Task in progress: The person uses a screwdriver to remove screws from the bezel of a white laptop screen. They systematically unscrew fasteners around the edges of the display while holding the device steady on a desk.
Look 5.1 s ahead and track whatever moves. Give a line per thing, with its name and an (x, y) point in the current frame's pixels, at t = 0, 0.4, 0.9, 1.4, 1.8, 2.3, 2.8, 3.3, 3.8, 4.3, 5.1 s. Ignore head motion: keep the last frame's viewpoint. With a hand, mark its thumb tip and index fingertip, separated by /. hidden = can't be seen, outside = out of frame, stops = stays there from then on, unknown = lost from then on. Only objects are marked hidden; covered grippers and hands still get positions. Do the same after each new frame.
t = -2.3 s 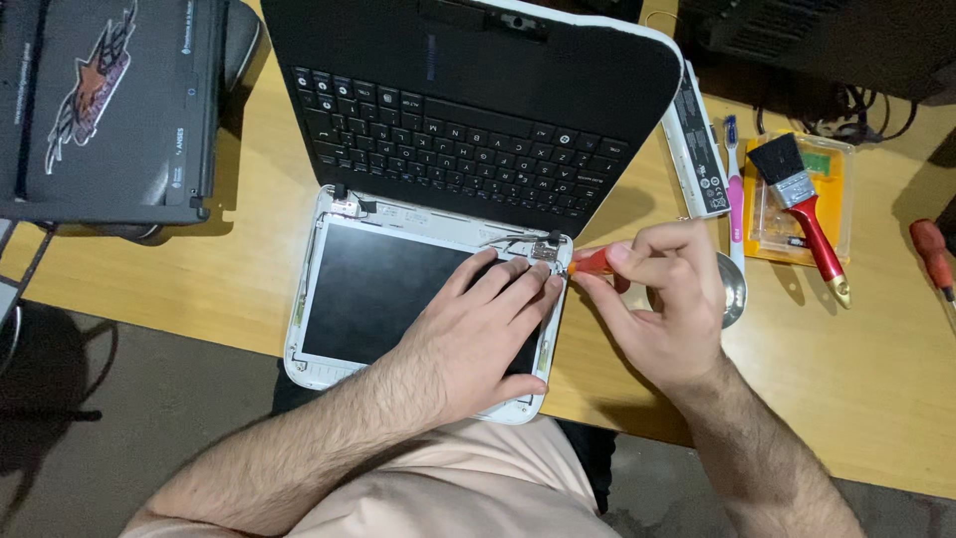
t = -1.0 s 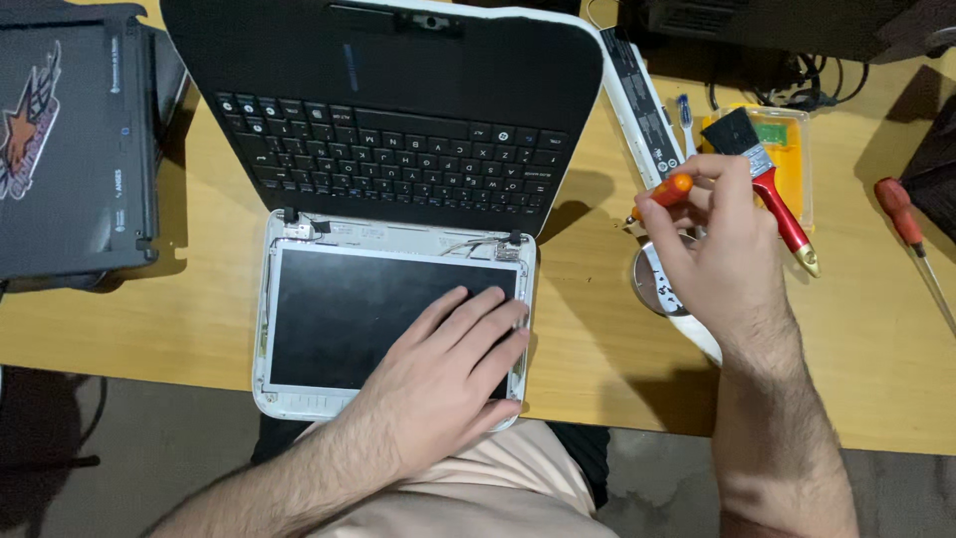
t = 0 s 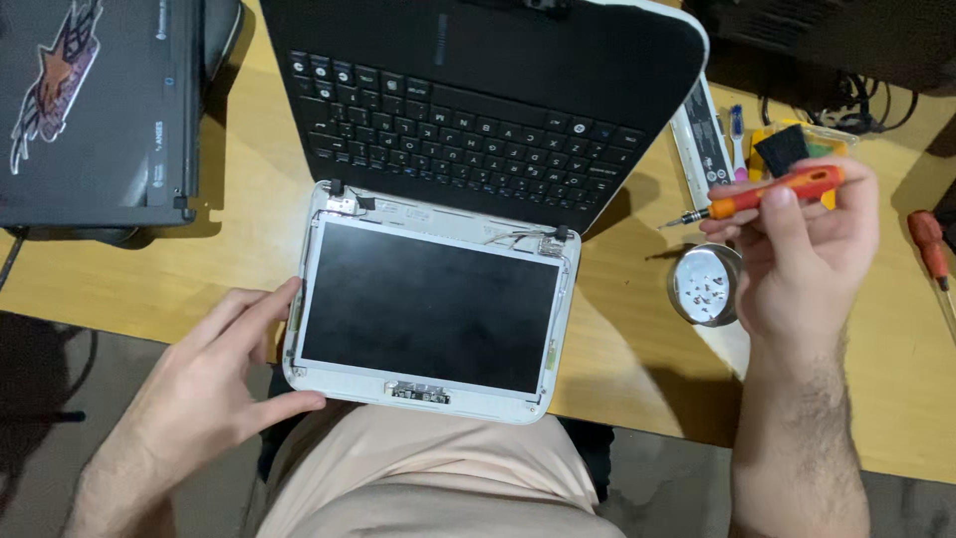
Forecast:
orange and red precision screwdriver: (765, 194) (486, 294) (342, 280) (341, 280) (340, 285) (339, 291) (337, 293) (337, 293) (340, 293) (313, 322) (301, 332)
left hand: (321, 404)/(294, 279) (329, 405)/(305, 278) (286, 374)/(262, 333) (275, 339)/(269, 340) (286, 350)/(268, 345) (290, 348)/(272, 343) (293, 346)/(275, 340) (292, 345)/(277, 340) (295, 359)/(267, 340) (287, 389)/(268, 375) (283, 389)/(272, 369)
right hand: (772, 184)/(799, 173) (491, 294)/(509, 263) (341, 276)/(354, 254) (340, 279)/(355, 254) (326, 298)/(358, 253) (327, 306)/(369, 261) (326, 308)/(368, 266) (325, 310)/(370, 266) (324, 308)/(372, 266) (299, 342)/(329, 299) (292, 350)/(308, 308)

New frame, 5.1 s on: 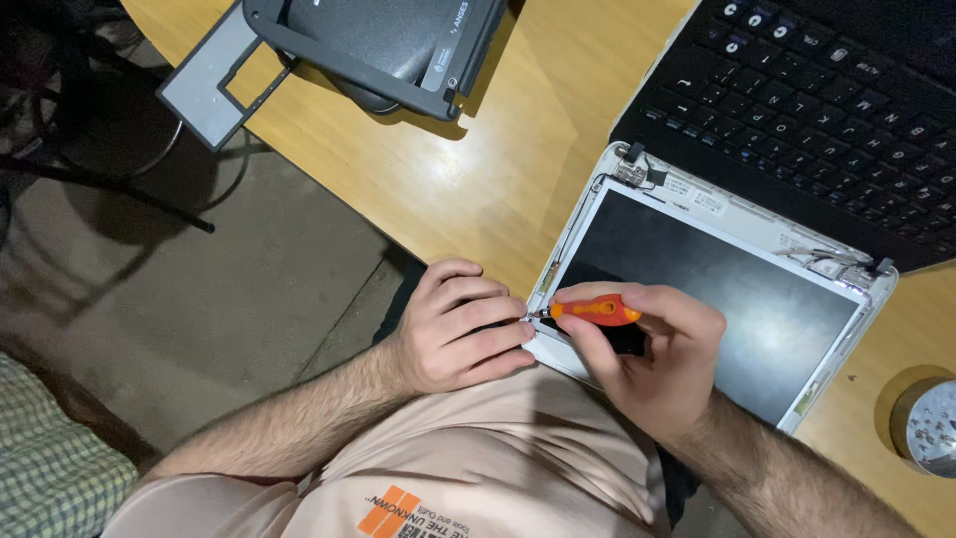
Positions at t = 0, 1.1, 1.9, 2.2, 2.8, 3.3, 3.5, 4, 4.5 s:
orange and red precision screwdriver: (592, 309) (566, 317) (547, 327) (546, 327) (537, 326) (535, 333) (535, 327) (547, 323) (530, 318)
right hand: (562, 322)/(623, 291) (556, 328)/(582, 294) (529, 330)/(542, 328) (532, 330)/(551, 326) (528, 336)/(542, 328) (534, 332)/(527, 335) (533, 330)/(535, 332) (538, 334)/(563, 322) (518, 326)/(534, 316)

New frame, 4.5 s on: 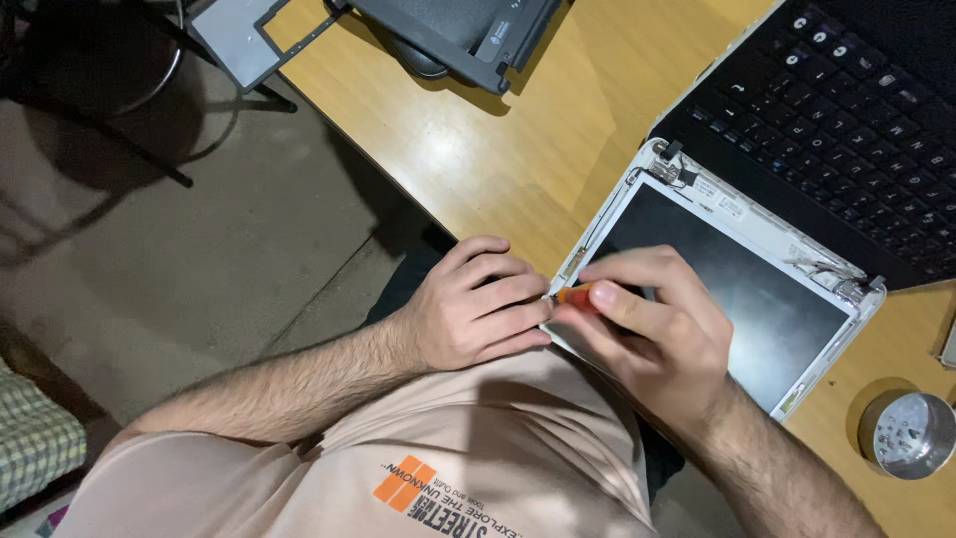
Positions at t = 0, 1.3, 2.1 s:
right hand: (560, 303)/(587, 293) (564, 311)/(600, 303) (570, 302)/(614, 303)

